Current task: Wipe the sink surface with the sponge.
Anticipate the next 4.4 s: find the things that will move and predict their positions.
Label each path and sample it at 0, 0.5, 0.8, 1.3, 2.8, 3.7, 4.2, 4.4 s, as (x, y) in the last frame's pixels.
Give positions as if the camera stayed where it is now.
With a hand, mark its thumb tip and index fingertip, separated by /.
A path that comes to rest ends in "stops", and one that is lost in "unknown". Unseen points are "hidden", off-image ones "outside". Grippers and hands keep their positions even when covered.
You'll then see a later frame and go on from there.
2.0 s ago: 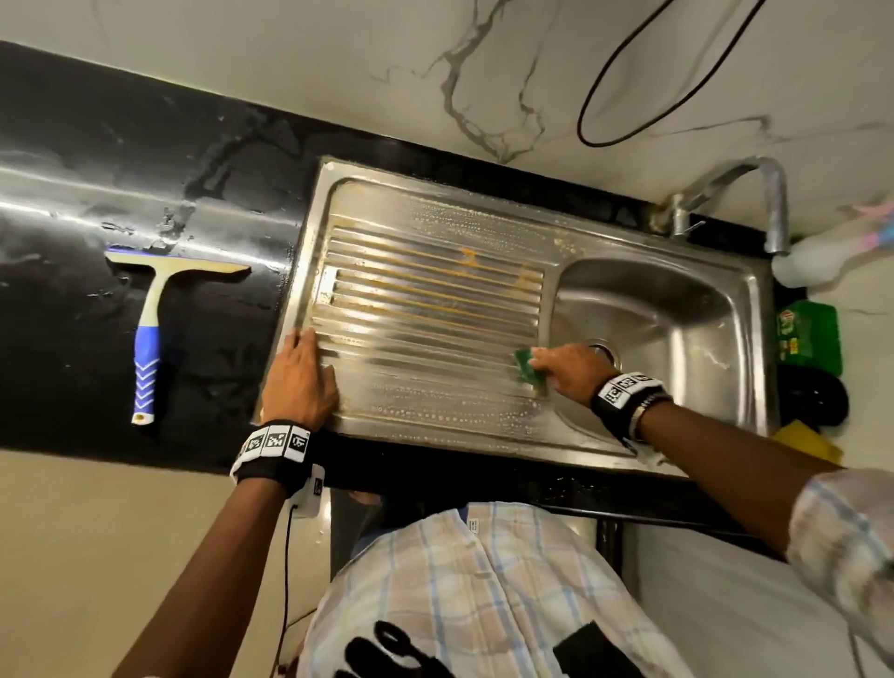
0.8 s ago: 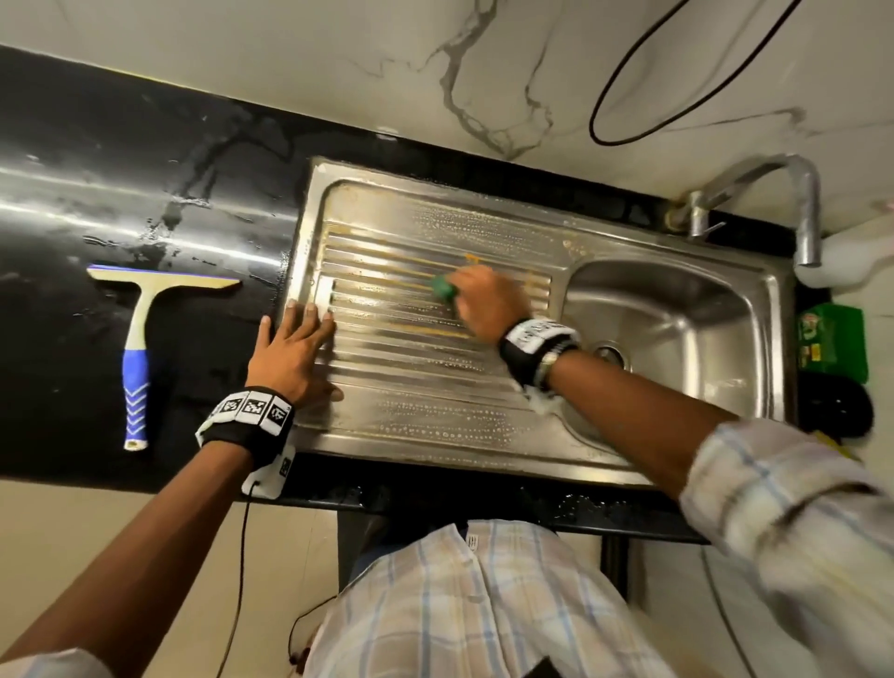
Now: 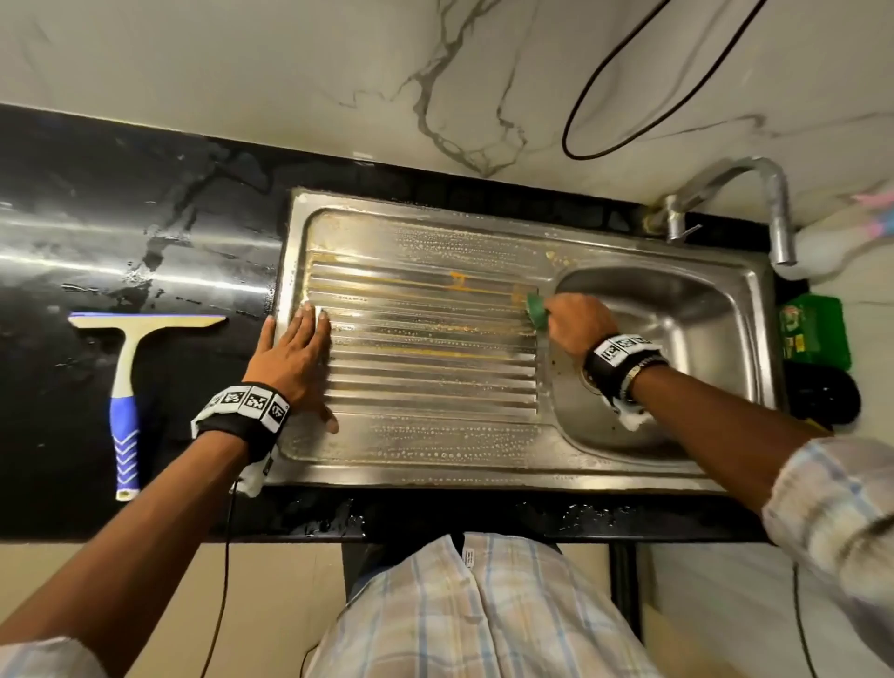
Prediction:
green scouring sponge: (536, 310) (341, 273) (526, 290) (312, 302) (574, 462) (692, 469) (579, 462) (684, 465)
left hand: (334, 410)/(324, 312) (339, 427)/(338, 322) (337, 432)/(340, 324) (335, 425)/(337, 328) (526, 439)/(519, 385) (532, 438)/(521, 396) (552, 440)/(557, 393) (545, 436)/(559, 371)
right hand: (559, 318)/(547, 320) (372, 289)/(350, 284) (543, 302)/(531, 301) (320, 307)/(324, 310) (589, 478)/(574, 466) (708, 500)/(681, 474) (593, 492)/(582, 474) (694, 497)/(677, 475)

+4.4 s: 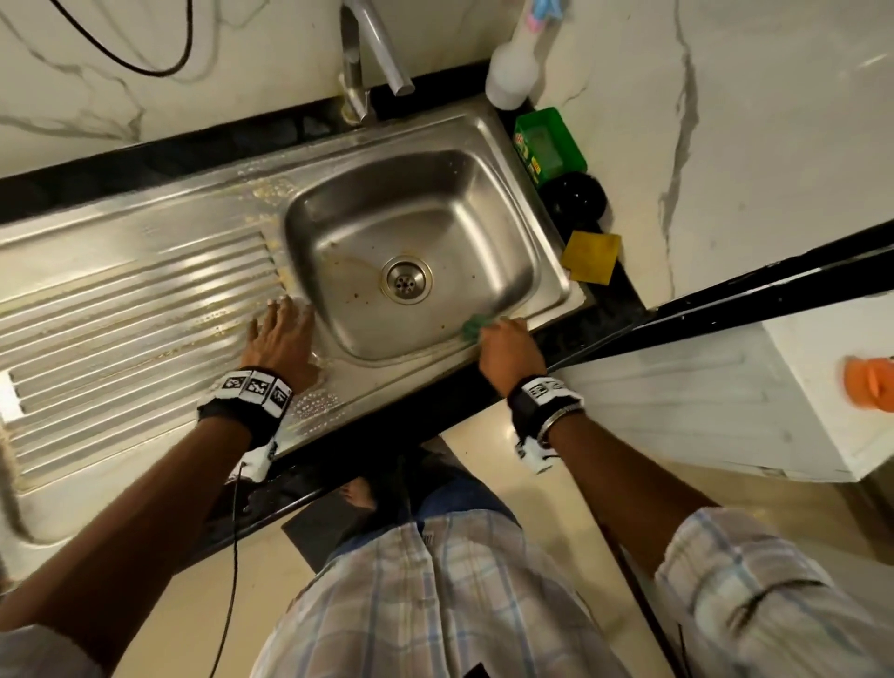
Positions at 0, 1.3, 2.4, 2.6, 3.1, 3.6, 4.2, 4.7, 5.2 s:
green scouring sponge: (475, 328) (374, 147) (433, 154) (314, 193) (383, 185) (442, 178) (320, 311) (308, 270) (301, 229)
left hand: (324, 372)/(307, 304) (296, 312)/(274, 219) (291, 307)/(273, 215) (290, 307)/(271, 215) (293, 305)/(274, 212) (290, 306)/(273, 212) (289, 308)/(273, 216) (287, 310)/(273, 218) (278, 312)/(266, 224)
right hand: (492, 352)/(476, 341) (383, 164)/(378, 153) (412, 163)/(429, 162) (311, 195)/(311, 205) (350, 176)/(351, 184) (407, 182)/(412, 177) (312, 333)/(319, 307) (310, 280)/(309, 292) (301, 252)/(301, 242)

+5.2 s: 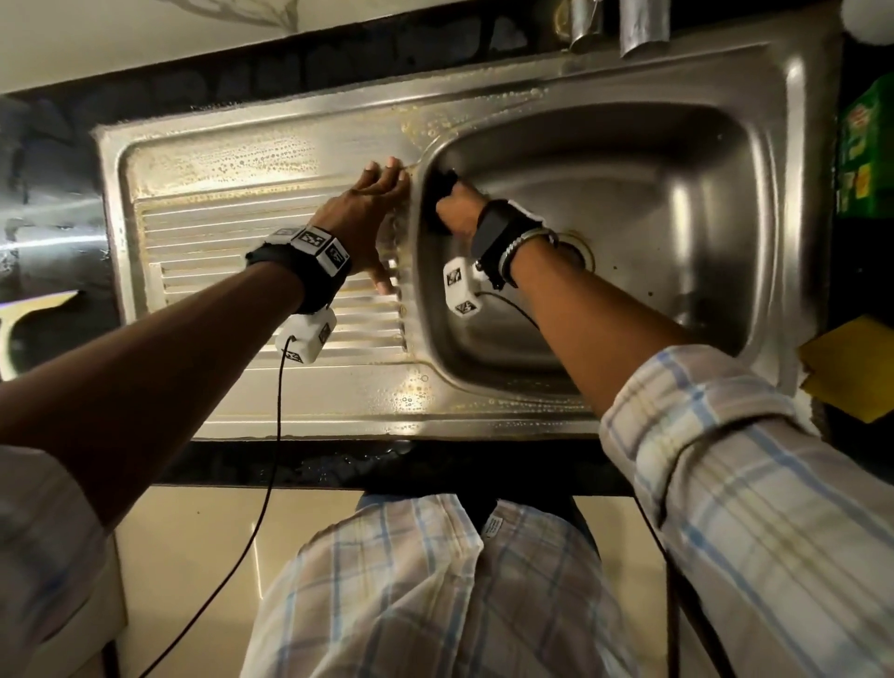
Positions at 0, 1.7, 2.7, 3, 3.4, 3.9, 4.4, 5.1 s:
green scouring sponge: (443, 186) (481, 366) (628, 254) (676, 217) (660, 279) (647, 175) (466, 217) (558, 198)
left hand: (380, 293)/(400, 175) (422, 406)/(411, 302) (445, 354)/(425, 249) (440, 354)/(426, 258) (421, 347)/(422, 251) (399, 336)/(399, 215) stops
right hand: (436, 212)/(437, 205) (478, 369)/(493, 366) unknown

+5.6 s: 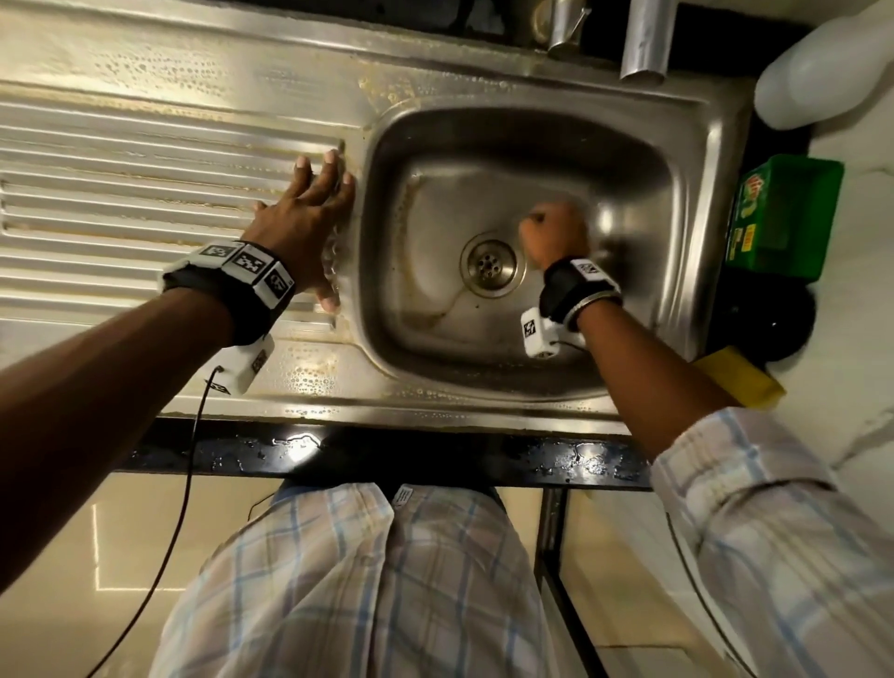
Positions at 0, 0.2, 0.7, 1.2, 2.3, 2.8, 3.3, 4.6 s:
green scouring sponge: (538, 214) (552, 182) (391, 270) (521, 198) hidden (534, 266) (489, 259) (528, 273)
right hand: (527, 225)/(529, 229) (544, 199)/(555, 184) (414, 288)/(401, 279) (527, 211)/(524, 207) (505, 305)/(517, 299) (537, 251)/(547, 243) (485, 258)/(502, 257) (552, 264)/(552, 273)

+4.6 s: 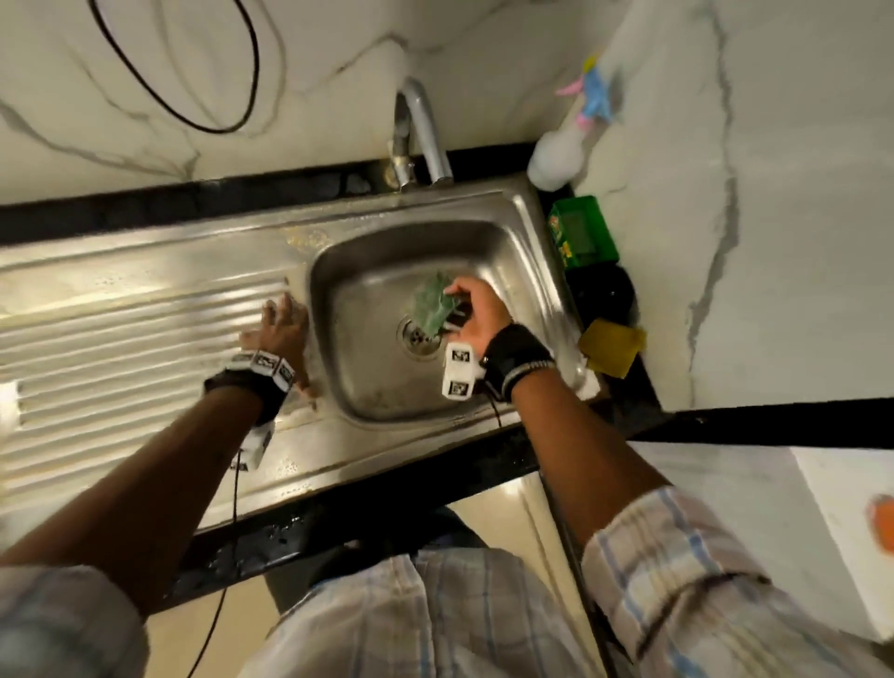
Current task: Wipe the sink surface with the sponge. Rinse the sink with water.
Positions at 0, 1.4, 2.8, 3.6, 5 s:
small black bowl: (603, 292) (598, 277) (421, 242) (416, 240) (423, 245)
left hand: (312, 389)/(300, 305) (598, 287)/(585, 287) (397, 171)/(400, 173) (390, 174)/(393, 174) (387, 176)/(393, 177)
right hand: (447, 293)/(448, 297) (634, 265)/(621, 242) (449, 223)/(438, 224) (438, 228)/(431, 226) (439, 242)/(439, 229)

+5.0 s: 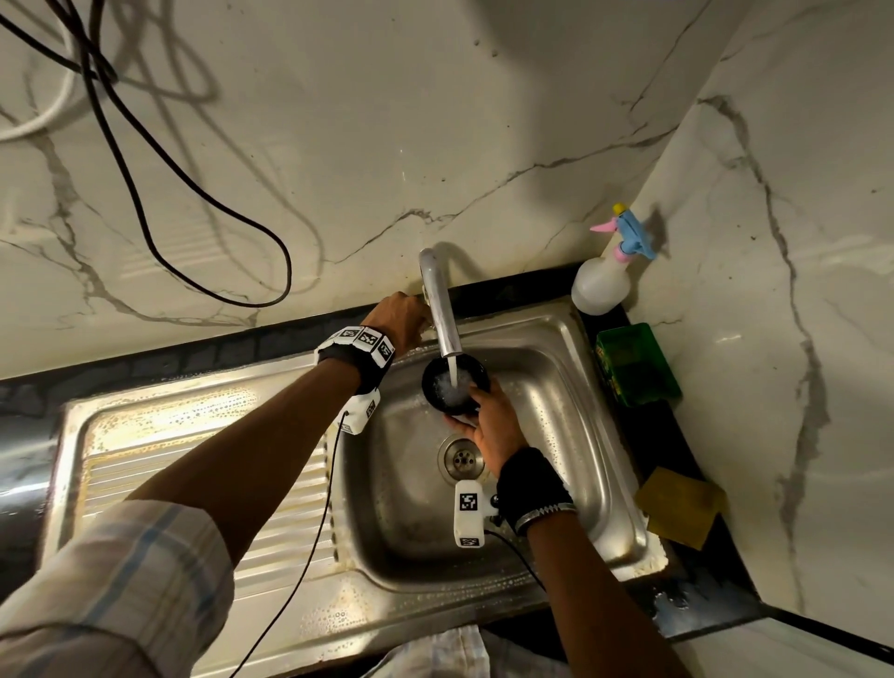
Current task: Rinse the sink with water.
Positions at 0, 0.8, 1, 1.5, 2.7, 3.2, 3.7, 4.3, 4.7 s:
small black bowl: (455, 383) (589, 333) (616, 321) (572, 315) (470, 371) (446, 370) (447, 382) (452, 384) (453, 387)
left hand: (411, 330)/(419, 329) (496, 365)/(499, 340) (522, 375)/(529, 334) (471, 392)/(475, 347) (426, 354)/(419, 352) (422, 325)/(423, 321) (411, 332)/(417, 328) (414, 328)/(420, 324) (411, 337)/(418, 328)
right hand: (465, 390)/(468, 372) (603, 339)/(610, 327) (622, 319)/(644, 306) (576, 301)/(583, 299) (482, 358)/(484, 360) (460, 374)/(461, 359) (460, 391)/(462, 369) (460, 391)/(467, 372) (461, 393)/(468, 374)

